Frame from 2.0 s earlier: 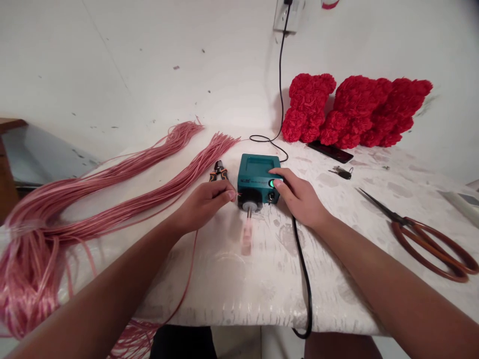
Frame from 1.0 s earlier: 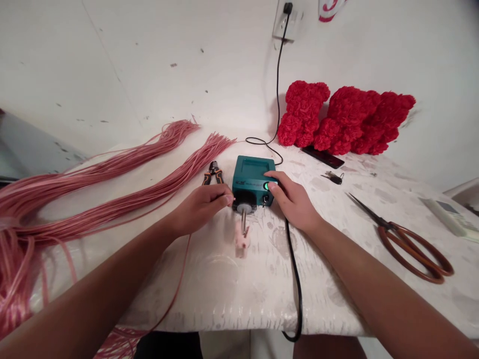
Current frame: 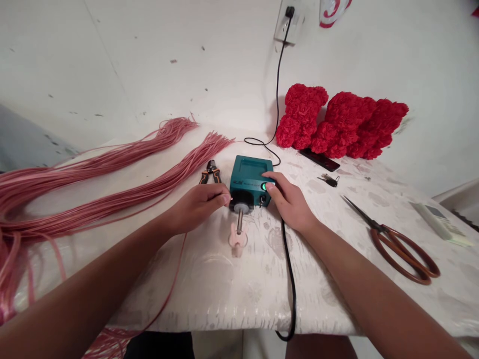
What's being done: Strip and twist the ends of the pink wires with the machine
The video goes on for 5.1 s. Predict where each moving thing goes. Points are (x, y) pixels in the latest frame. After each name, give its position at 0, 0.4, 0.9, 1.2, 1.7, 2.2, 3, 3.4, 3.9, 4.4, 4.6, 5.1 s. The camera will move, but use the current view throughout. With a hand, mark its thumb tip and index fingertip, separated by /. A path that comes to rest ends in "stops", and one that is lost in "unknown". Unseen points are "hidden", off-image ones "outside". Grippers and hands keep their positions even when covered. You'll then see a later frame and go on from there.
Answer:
single pink wire: (180, 259) (181, 254) (152, 290) outside hidden hidden hidden hidden hidden hidden hidden hidden
left hand: (230, 197)/(224, 210) (230, 201)/(221, 210) (215, 226)/(201, 237) unknown
right hand: (268, 185)/(262, 178) (268, 185)/(261, 177) (265, 182)/(258, 171) (321, 209)/(310, 201) outside outside unknown

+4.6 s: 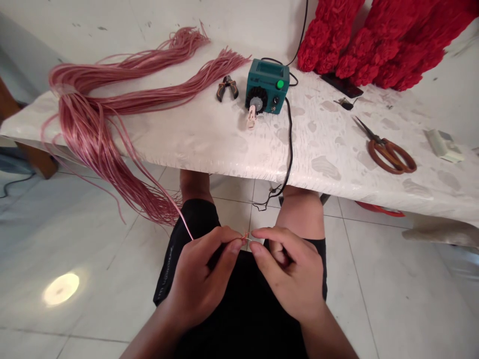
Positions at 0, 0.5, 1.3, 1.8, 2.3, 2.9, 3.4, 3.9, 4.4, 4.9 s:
left hand: (234, 242)/(244, 248) (231, 238)/(241, 243) (230, 236)/(240, 237) (227, 236)/(236, 234) (229, 236)/(237, 237) (245, 250)/(253, 262) (247, 258)/(250, 280) (246, 260)/(245, 287) (242, 249)/(248, 265) (240, 254)/(264, 244)
right hand: (254, 244)/(252, 239) (254, 247)/(249, 251) (256, 244)/(253, 250) (248, 250)/(245, 246) (255, 254)/(254, 254) (263, 242)/(255, 231) (260, 269)/(248, 254) (254, 272)/(249, 266) (254, 256)/(252, 259) (250, 257)/(260, 262)

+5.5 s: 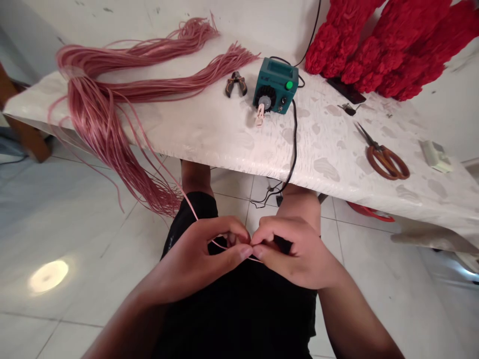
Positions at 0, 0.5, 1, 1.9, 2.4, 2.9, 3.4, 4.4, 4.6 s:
single pink wire: (191, 207) (184, 215) (175, 213) (173, 205) (187, 187) (192, 163) (202, 156) stops
left hand: (250, 246)/(250, 252) (247, 260)/(249, 279) (246, 268)/(239, 275) (236, 214)/(236, 229) (244, 166)/(246, 171) (249, 138)/(250, 145) (248, 136)/(250, 141) (247, 131)/(249, 137) (247, 131)/(250, 137)
right hand: (252, 251)/(255, 255) (260, 263)/(257, 269) (253, 267)/(249, 271) (267, 203)/(270, 209) (263, 121)/(251, 110) (259, 114)/(247, 106) (257, 114)/(249, 111) stops

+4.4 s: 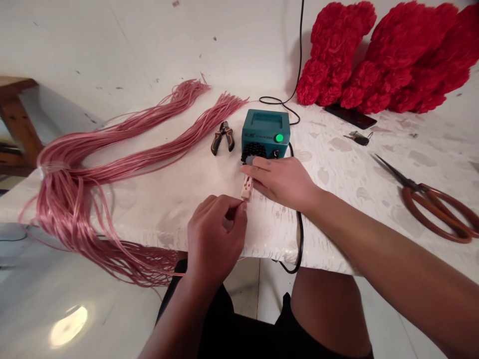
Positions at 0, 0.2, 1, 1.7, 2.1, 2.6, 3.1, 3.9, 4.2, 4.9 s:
single pink wire: (177, 274) (176, 275) (174, 274) (173, 283) (155, 299) (143, 317) (137, 315) (170, 281) stops
left hand: (239, 208)/(242, 213) (239, 208)/(244, 215) (240, 206)/(245, 212) (243, 210)/(246, 221) (239, 244)/(241, 257) (237, 271)/(242, 284) (237, 265)/(243, 277) (240, 223)/(244, 231) (240, 216)/(245, 223) (242, 208)/(245, 216)
right hand: (252, 177)/(243, 172) (253, 178)/(243, 172) (253, 181)/(238, 168) (278, 131)/(273, 131) (279, 131)/(274, 130) unknown

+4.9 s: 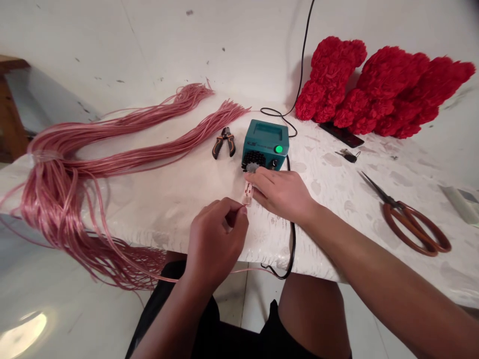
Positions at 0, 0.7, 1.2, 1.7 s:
single pink wire: (169, 279) (172, 279) (150, 306) outside
left hand: (241, 213)/(243, 220) (240, 212)/(244, 222) (235, 250)/(238, 263) (209, 314)/(218, 318)
right hand: (255, 185)/(246, 181) (277, 147)/(275, 143) (287, 151)/(285, 140) outside

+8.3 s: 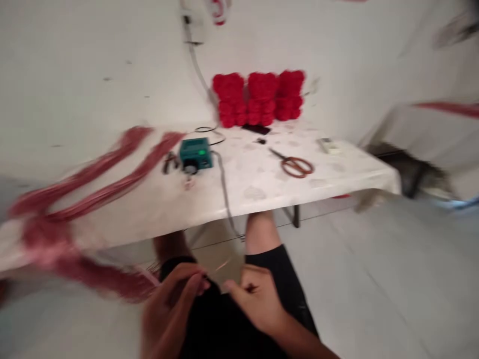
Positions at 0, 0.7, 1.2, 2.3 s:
right hand: (220, 283)/(240, 301) (206, 284)/(188, 279) (217, 267)/(207, 267) (219, 271)/(208, 267)

